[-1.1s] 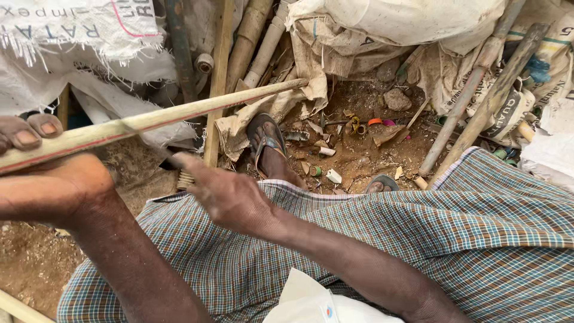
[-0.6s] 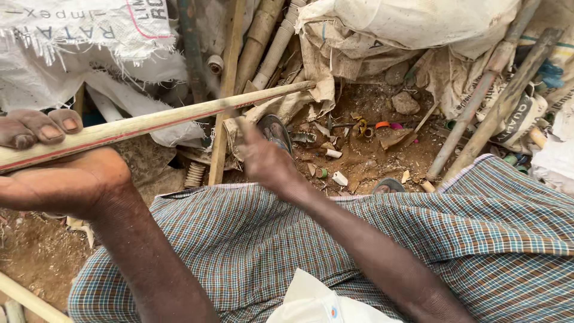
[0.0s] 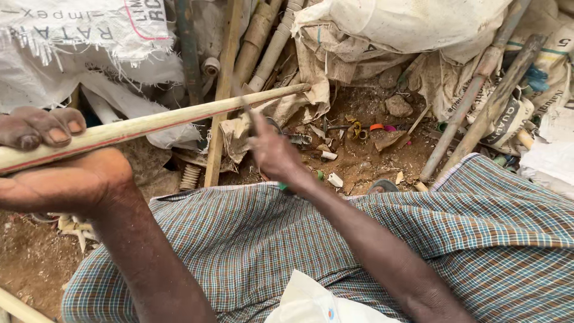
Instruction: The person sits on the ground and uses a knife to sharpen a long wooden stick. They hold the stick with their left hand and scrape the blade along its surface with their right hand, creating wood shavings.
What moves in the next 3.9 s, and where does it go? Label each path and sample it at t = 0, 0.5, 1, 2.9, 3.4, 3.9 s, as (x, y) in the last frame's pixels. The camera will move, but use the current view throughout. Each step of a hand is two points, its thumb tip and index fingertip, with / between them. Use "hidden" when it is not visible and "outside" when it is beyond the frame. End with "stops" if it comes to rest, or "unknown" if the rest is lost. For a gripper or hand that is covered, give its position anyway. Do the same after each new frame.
long cream stick with red stripe: (139, 125) (149, 129) (162, 119) hidden hidden (179, 110)
long knife with green handle: (250, 117) (281, 110) (290, 104) (282, 94) (284, 95) (252, 104)
left hand: outside/(37, 161) outside/(46, 172) outside/(52, 178) unknown
right hand: (252, 141)/(250, 110) (275, 124)/(280, 96) (282, 123)/(285, 99) (286, 104)/(290, 83) (278, 114)/(285, 87) (262, 118)/(259, 95)

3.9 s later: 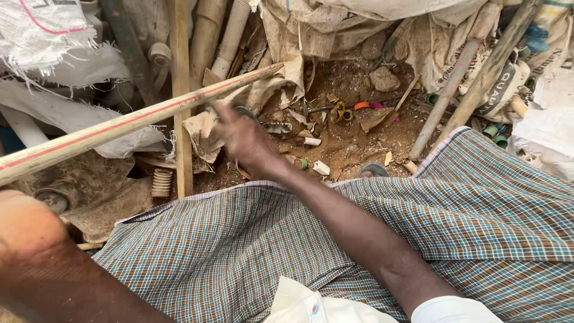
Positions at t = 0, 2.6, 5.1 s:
long cream stick with red stripe: (126, 124) hidden (126, 136)
long knife with green handle: (213, 108) (190, 110) (175, 131)
right hand: (227, 123)/(221, 96) (216, 123)/(203, 102) (196, 130)/(209, 126)

